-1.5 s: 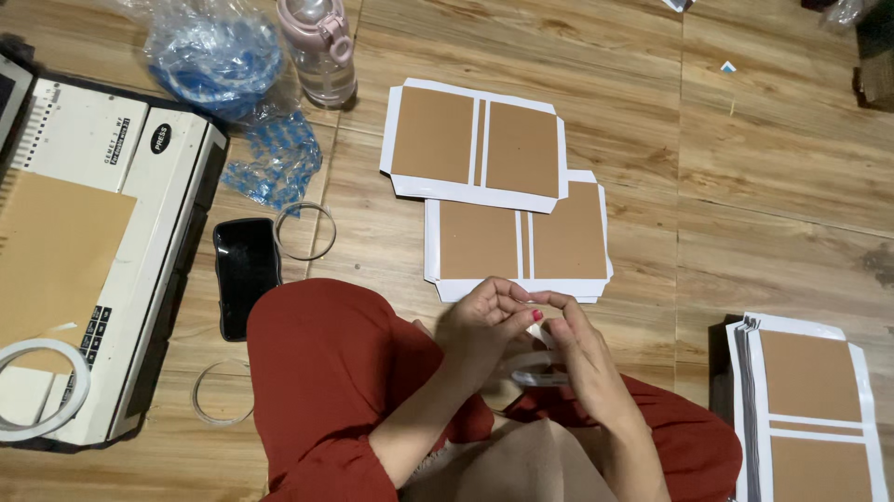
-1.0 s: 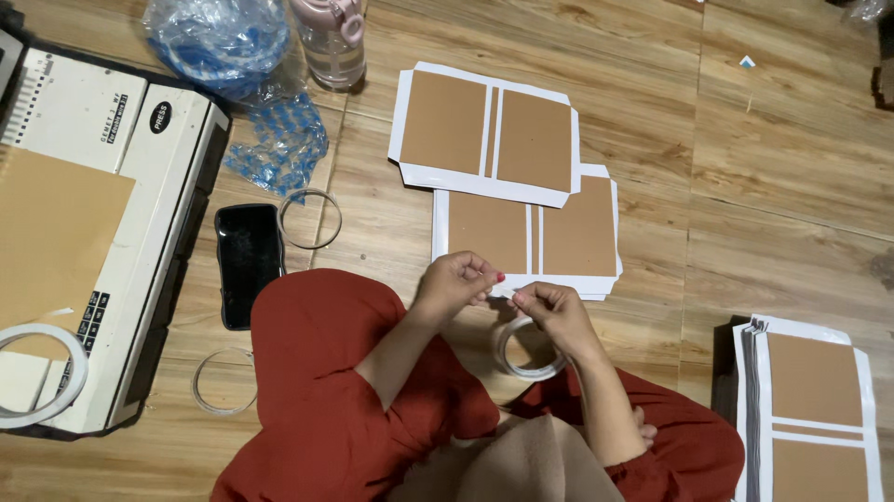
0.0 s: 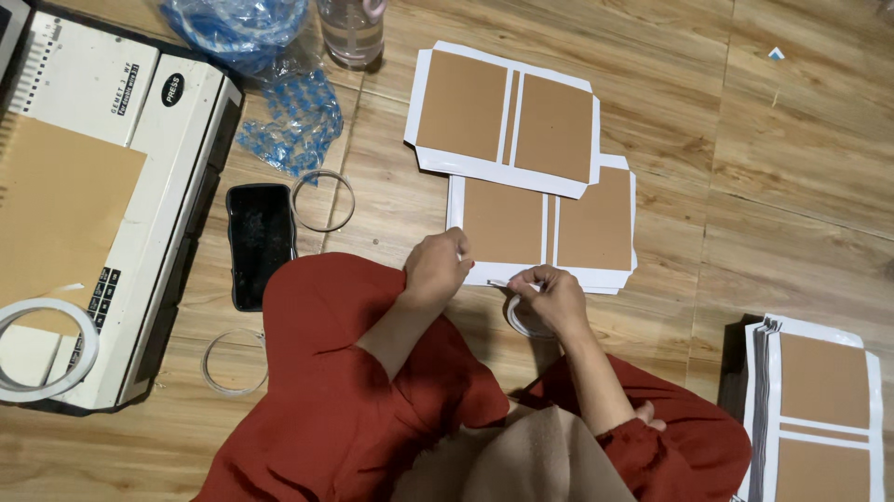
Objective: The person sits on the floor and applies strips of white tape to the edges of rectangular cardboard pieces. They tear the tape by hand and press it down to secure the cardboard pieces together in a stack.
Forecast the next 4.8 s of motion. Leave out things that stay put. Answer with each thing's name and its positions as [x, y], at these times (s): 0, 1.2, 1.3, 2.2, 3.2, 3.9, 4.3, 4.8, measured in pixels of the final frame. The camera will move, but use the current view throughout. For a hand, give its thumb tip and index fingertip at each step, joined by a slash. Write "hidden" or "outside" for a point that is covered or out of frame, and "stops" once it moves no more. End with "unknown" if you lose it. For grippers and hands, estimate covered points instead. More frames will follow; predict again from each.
white tape roll: [531, 310] [500, 317] [506, 322] [648, 308] [645, 314] [636, 319] [634, 317] [659, 332]
left hand: [469, 263]/[464, 251] [471, 269]/[474, 248] [469, 258]/[475, 250] [458, 260]/[469, 253] [538, 269]/[541, 254] [510, 311]/[504, 279] [599, 302]/[603, 283] [595, 288]/[592, 280]
right hand: [512, 286]/[515, 284] [485, 281]/[489, 280] [484, 287]/[506, 279] [626, 289]/[630, 286] [624, 283]/[630, 286] [619, 288]/[621, 288] [616, 292]/[620, 287] [650, 278]/[664, 286]

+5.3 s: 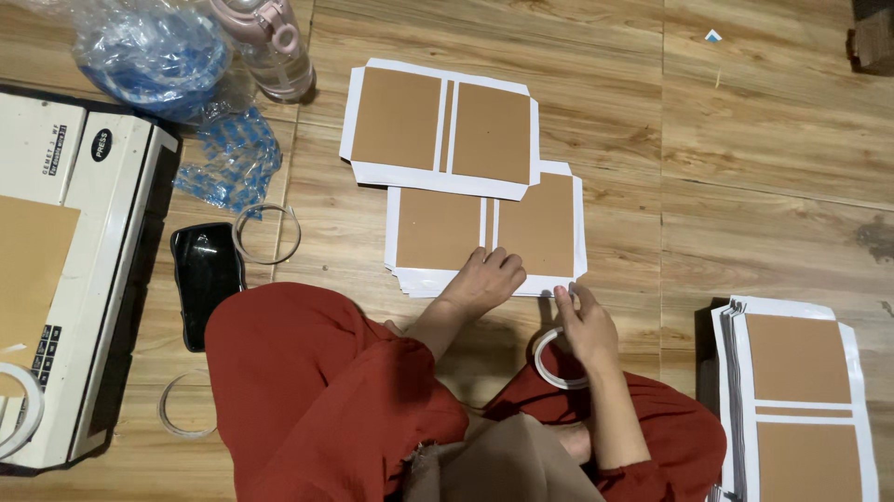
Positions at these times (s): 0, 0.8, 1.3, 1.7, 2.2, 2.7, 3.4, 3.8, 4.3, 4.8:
white tape roll: [562, 358] [468, 324] [441, 327] [438, 324] [486, 298] [597, 294] [607, 304] [605, 310] [582, 322] [599, 320]
white-edged cardboard cover: [489, 230] [475, 159] stops
left hand: [516, 281]/[512, 272] [404, 273]/[398, 263] [411, 281]/[395, 252] [408, 280]/[397, 250] [416, 276]/[408, 249] [420, 284]/[406, 251] [419, 285]/[403, 250] [457, 315]/[465, 288] [539, 291]/[528, 290] [538, 295]/[540, 278]
right hand: [555, 285]/[568, 289] [454, 296]/[452, 294] [425, 294]/[429, 292] [418, 291]/[427, 291] [458, 289]/[471, 274] [577, 286]/[585, 282] [583, 280]/[588, 281] [585, 276]/[589, 281] [563, 294]/[566, 290] [564, 281]/[560, 279]

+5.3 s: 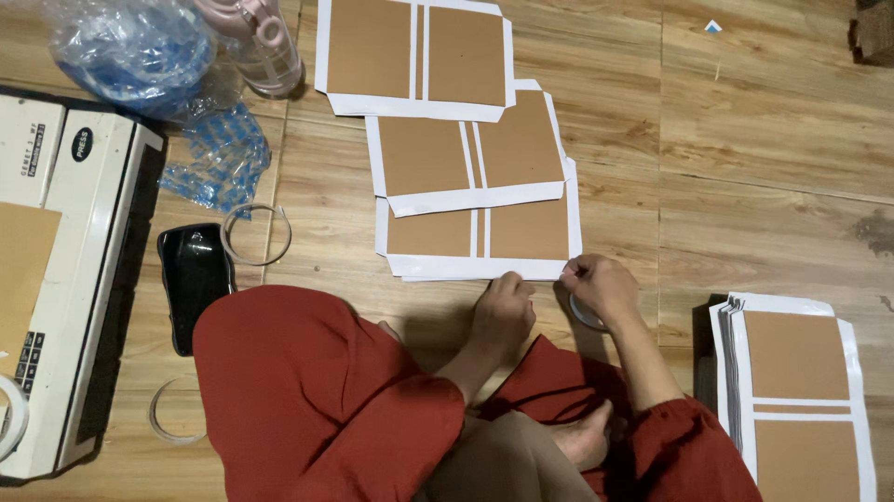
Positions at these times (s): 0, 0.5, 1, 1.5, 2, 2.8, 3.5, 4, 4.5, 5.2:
white tape roll: [590, 305] [604, 308] [612, 331] [553, 370] [532, 334] [486, 319] [459, 292] [456, 298] [449, 298] [446, 299]
white-edged cardboard cover: [479, 230] [473, 230] [491, 194] [489, 199] [496, 190] stops
left hand: [526, 306]/[528, 294] [546, 284]/[537, 296] [589, 221]/[586, 232] [430, 261]/[422, 224] [389, 245]/[378, 245] [388, 241]/[380, 227] [428, 261]/[427, 261] [417, 269]/[412, 274] [408, 257]/[411, 256] [416, 258]/[417, 242]
right hand: [569, 279]/[570, 276] [560, 287]/[555, 285] [622, 256]/[627, 276] [526, 287]/[542, 310] [542, 266]/[548, 279] [488, 271]/[485, 281] [438, 285]/[449, 281] [437, 272]/[437, 269] [429, 267]/[431, 267] [431, 264]/[433, 266]

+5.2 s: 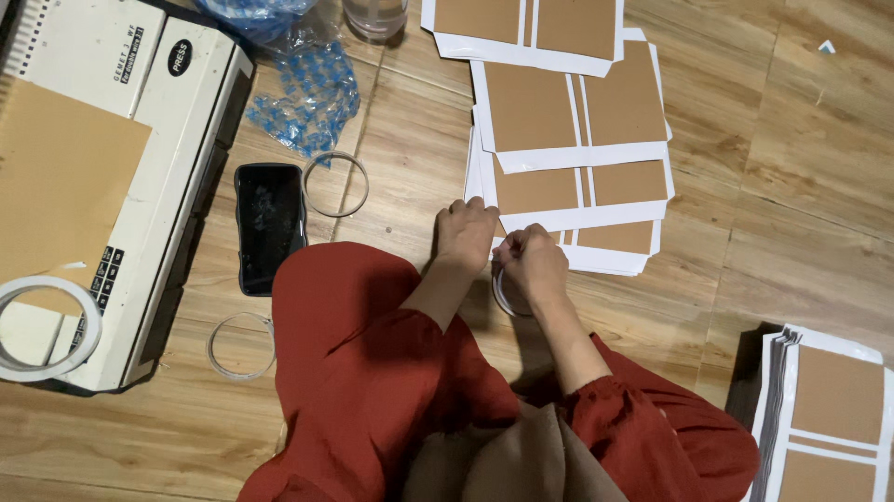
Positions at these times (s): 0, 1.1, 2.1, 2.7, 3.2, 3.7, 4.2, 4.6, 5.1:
white tape roll: [515, 287] [677, 294] [659, 303] [662, 303] [677, 335] [600, 385] [547, 304] [509, 289] [509, 289]
white-edged cardboard cover: [568, 238] [568, 238] [568, 238] [568, 238] [572, 233] [571, 229] [572, 217] stops
left hand: [485, 238]/[489, 223] [471, 232]/[480, 224] [449, 304]/[508, 250] [613, 276]/[621, 263] [607, 251]/[601, 249] [561, 244]/[562, 242] [509, 232]/[506, 225] [469, 246]/[472, 244] [480, 246]/[476, 231]
right hand: [506, 249]/[507, 251] [653, 269]/[656, 267] [641, 274]/[645, 273] [635, 274]/[639, 267] [708, 260]/[698, 278] [577, 302]/[585, 302] [536, 270]/[537, 274] [492, 254]/[498, 255] [492, 252]/[498, 253]

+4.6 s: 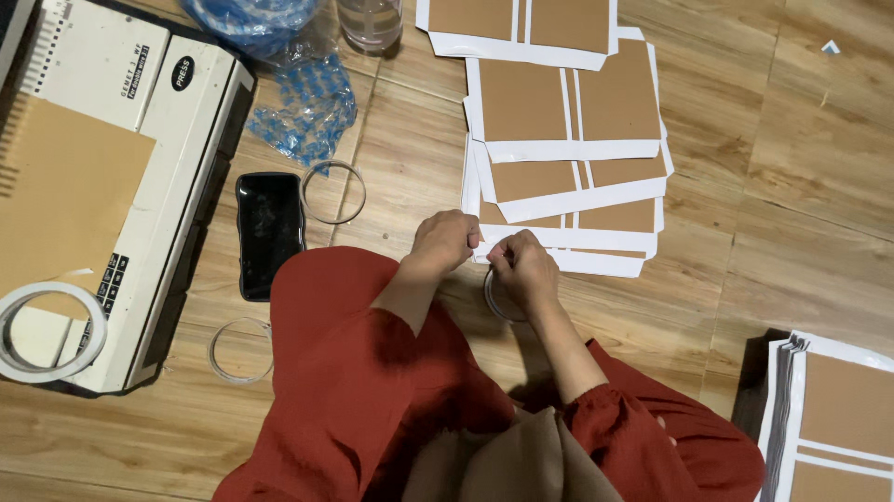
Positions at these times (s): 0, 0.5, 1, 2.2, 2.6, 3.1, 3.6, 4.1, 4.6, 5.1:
white tape roll: [508, 293] [508, 293] [656, 286] [661, 307] [652, 312] [647, 309] [652, 339] [602, 333] [595, 318] [626, 305]
left hand: [469, 250]/[472, 248] [480, 250]/[476, 235] [477, 248]/[475, 227] [555, 290]/[563, 271] [520, 280]/[524, 282] [603, 300]/[605, 280] [579, 275]/[584, 249] [547, 209]/[534, 154] [452, 210]/[432, 190] [459, 222]/[449, 204]
right hand: [491, 257]/[497, 258] [490, 256]/[497, 257] [635, 276]/[647, 273] [645, 273]/[650, 273] [638, 279]/[640, 277] [631, 282]/[632, 275] [674, 263]/[675, 283] [581, 259]/[627, 248] [609, 252]/[637, 252] [664, 261]/[650, 261]

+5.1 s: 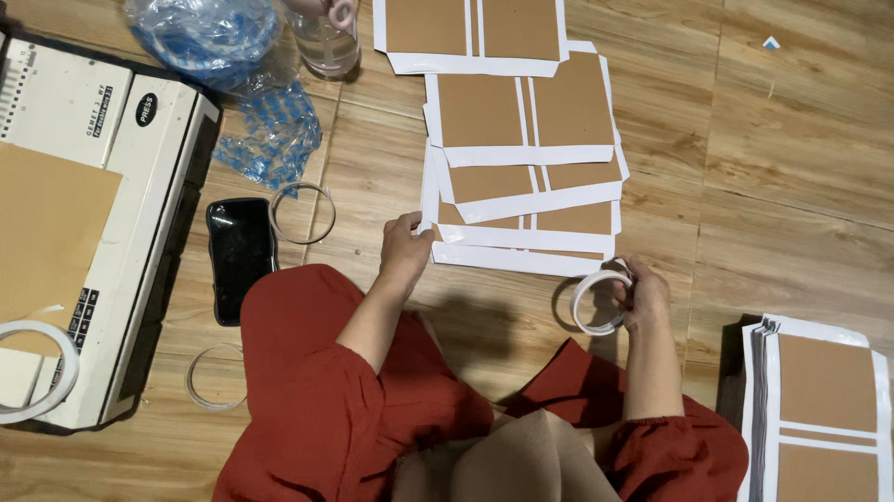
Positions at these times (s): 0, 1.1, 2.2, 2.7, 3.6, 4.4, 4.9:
white tape roll: [601, 303] [479, 298] [468, 296] [463, 296] [615, 296] [617, 305] [612, 308]
white-edged cardboard cover: [524, 252] [528, 230] stops
left hand: [428, 234]/[419, 217] [423, 229]/[423, 223] [420, 243]/[432, 247] [423, 243]/[429, 244] [420, 237]/[428, 238] [422, 240]/[428, 241] [580, 293]/[581, 275]
right hand: [631, 257]/[620, 258] [467, 265]/[468, 266] [452, 261]/[462, 260] [448, 259]/[459, 262] [589, 277]/[600, 273] stops

